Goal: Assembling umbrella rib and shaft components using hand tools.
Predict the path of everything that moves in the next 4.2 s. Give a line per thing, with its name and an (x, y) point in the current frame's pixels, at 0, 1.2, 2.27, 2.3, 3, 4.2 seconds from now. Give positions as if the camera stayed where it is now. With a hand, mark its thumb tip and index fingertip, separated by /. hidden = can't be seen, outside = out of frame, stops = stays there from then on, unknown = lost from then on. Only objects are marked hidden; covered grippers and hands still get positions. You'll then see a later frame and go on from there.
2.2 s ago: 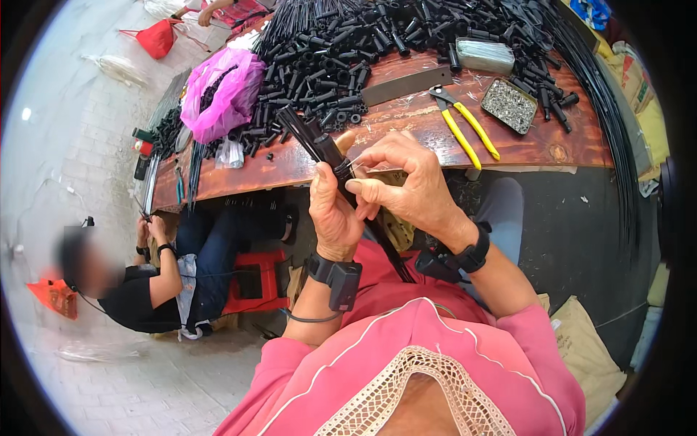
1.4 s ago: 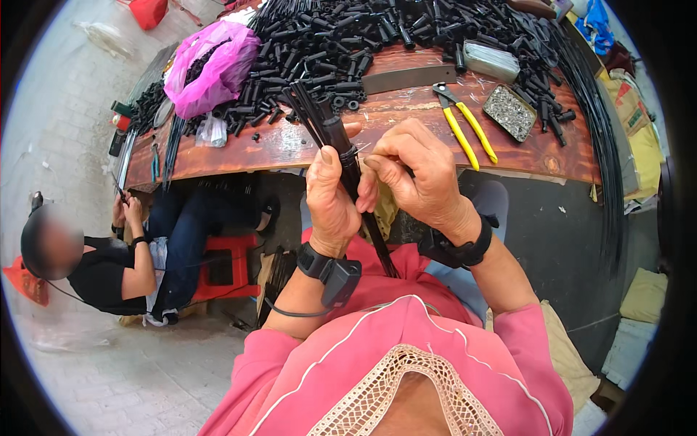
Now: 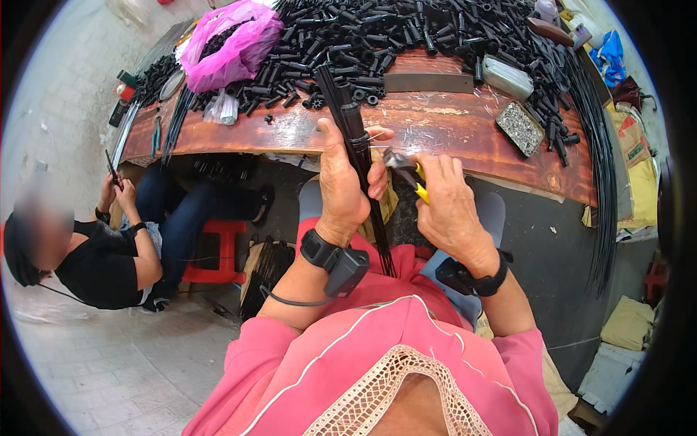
bundle of black umbrella ribs with plastic runner: (360, 161) (409, 142) (378, 164) (376, 171) (388, 171) (367, 168)
yellow-handled end-cutting pliers: (416, 180) (459, 169) (439, 177) (438, 188) (454, 179) (430, 178)
left hand: (316, 122)/(391, 137) (446, 170)/(436, 141) (435, 184)/(422, 146) (427, 185)/(415, 145) (341, 121)/(426, 156) (317, 125)/(398, 135)
right hand: (430, 197)/(417, 158) (484, 185)/(465, 137) (453, 212)/(450, 188) (441, 224)/(443, 206) (462, 195)/(454, 153) (440, 193)/(440, 179)

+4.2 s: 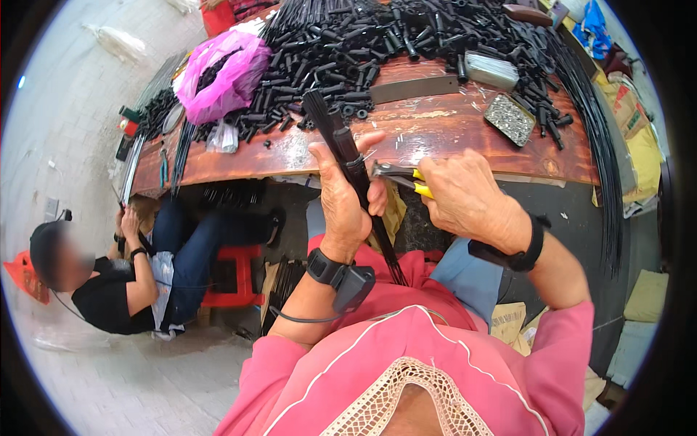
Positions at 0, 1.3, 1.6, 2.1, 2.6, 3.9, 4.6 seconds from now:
yellow-handled end-cutting pliers: (419, 181) (410, 165) (421, 165) (440, 161) (443, 162) (433, 201) (428, 187)
left hand: (306, 146)/(386, 144) (304, 156)/(379, 143) (315, 161)/(377, 142) (335, 176)/(367, 135) (405, 186)/(398, 152) (384, 188)/(391, 154) (313, 150)/(395, 154)
right hand: (434, 195)/(433, 181) (432, 170)/(420, 138) (436, 163)/(432, 143) (456, 175)/(431, 136) (474, 181)/(450, 140) (460, 259)/(448, 212) (442, 209)/(433, 184)

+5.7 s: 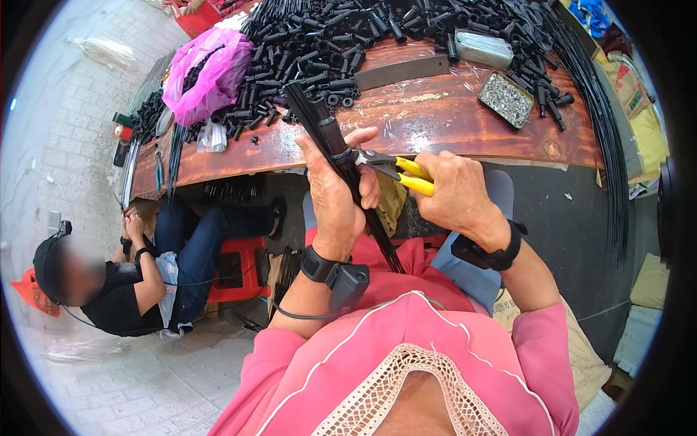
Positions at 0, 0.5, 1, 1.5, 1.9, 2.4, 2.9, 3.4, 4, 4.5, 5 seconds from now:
bundle of black umbrella ribs with plastic runner: (351, 177) (336, 177) (345, 169) (349, 167) (346, 183) (347, 180) (352, 177) stops
yellow-handled end-cutting pliers: (406, 174) (523, 78) (499, 83) (515, 84) (428, 115) (409, 120) (407, 126) (421, 131) (417, 130) (424, 122) (430, 138)
left hand: (292, 143)/(373, 135) (272, 157)/(347, 120) (295, 145)/(357, 121) (368, 149)/(370, 120) (384, 170)/(368, 138) (381, 177)/(371, 136) (300, 149)/(365, 122) (302, 149)/(366, 124) (300, 149)/(366, 126) (300, 150)/(373, 130) (309, 147)/(371, 126)
right hand: (416, 181)/(426, 171) (523, 102)/(524, 93) (515, 96)/(512, 89) (489, 107)/(481, 94) (385, 155)/(379, 139) (384, 182)/(380, 161) (369, 148)/(368, 133) (369, 154)/(371, 143) (367, 155)/(372, 140) (369, 150)/(367, 139) (371, 150)/(373, 136)

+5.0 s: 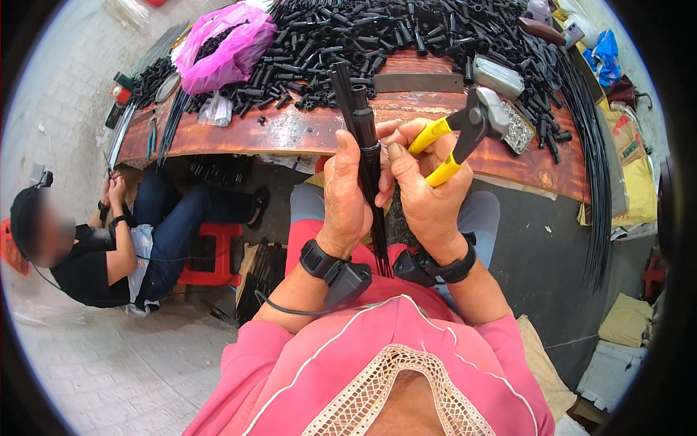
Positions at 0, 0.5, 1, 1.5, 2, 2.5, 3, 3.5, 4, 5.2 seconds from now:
bundle of black umbrella ribs with plastic runner: (370, 167) (373, 165) (368, 166) (366, 164) (365, 165) (366, 164) (364, 164) (359, 164) (354, 162) (367, 162)
yellow-handled end-cutting pliers: (449, 144) (448, 137) (516, 99) (457, 149) (425, 156) (425, 153) (425, 155) (418, 159) (522, 109) (514, 110)
left hand: (332, 131)/(390, 125) (336, 131)/(395, 129) (326, 127)/(388, 151) (324, 125)/(386, 141) (325, 126)/(388, 124) (328, 126)/(390, 123) (325, 126)/(386, 123) (320, 127)/(375, 120) (315, 126)/(369, 126) (331, 128)/(380, 133)
right hand: (391, 146)/(396, 133) (397, 145)/(400, 134) (523, 113)/(524, 107) (472, 169)/(469, 135) (455, 169)/(447, 127) (460, 170)/(450, 119) (449, 156)/(450, 125) (421, 160)/(434, 159) (527, 127)/(524, 121) (489, 129)/(484, 113)

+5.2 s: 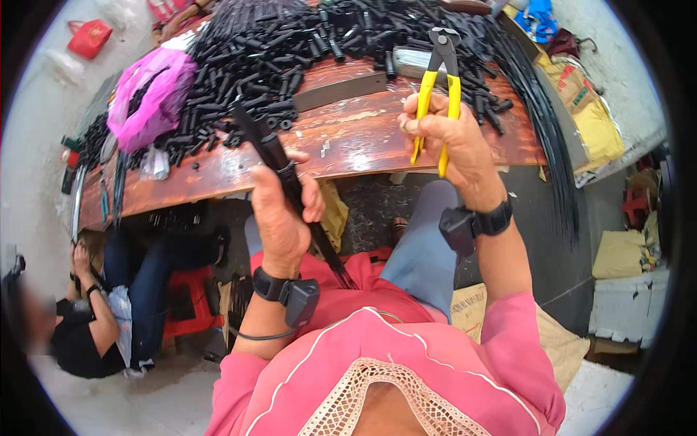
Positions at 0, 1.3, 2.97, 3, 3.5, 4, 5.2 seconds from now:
bundle of black umbrella ribs with plastic runner: (293, 192) (294, 197) (285, 205) (285, 205) (280, 203) (282, 204) (269, 205)
yellow-handled end-cutting pliers: (438, 96) (228, 245) (173, 257) (222, 229) (285, 206) (293, 211) (365, 122)
left hand: (250, 168)/(302, 158) (243, 168)/(299, 139) (228, 171)/(306, 145) (226, 172)/(307, 147) (225, 172)/(306, 155) (229, 172)/(309, 159) (205, 177)/(272, 135)
right hand: (413, 124)/(406, 107) (308, 167)/(298, 151) (325, 173)/(330, 165) (336, 171)/(342, 161) (377, 180)/(354, 147) (378, 172)/(361, 145) (366, 131)/(387, 111)

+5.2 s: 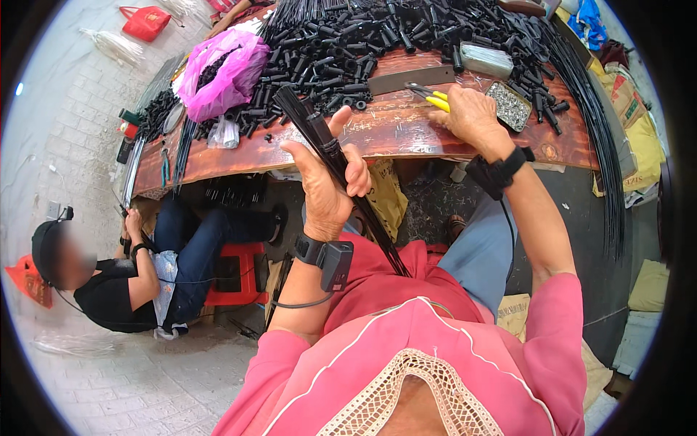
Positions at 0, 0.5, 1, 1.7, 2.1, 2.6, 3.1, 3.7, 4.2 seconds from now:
bundle of black umbrella ribs with plastic runner: (341, 174) (240, 188) (240, 201) (430, 157) (378, 168) (393, 156) (384, 149) (380, 140) (378, 138)
yellow-handled end-cutting pliers: (438, 100) (457, 107) (457, 107) (457, 107) (457, 107) (457, 107) (457, 107) hidden hidden
left hand: (282, 142)/(348, 111) (157, 139)/(175, 104) (113, 198)/(116, 172) (389, 192)/(394, 199) (385, 112)/(364, 76) (382, 115)/(393, 105) (353, 49)/(357, 69) (347, 65)/(360, 60) (348, 56)/(361, 60)
right hand: (432, 119)/(452, 102) (404, 286)/(398, 278) (398, 262)/(392, 233) (407, 222)/(414, 213) (388, 210)/(397, 205) (366, 71)/(383, 73) (362, 76)/(389, 84) (366, 70)/(364, 75) (363, 66)/(362, 76)

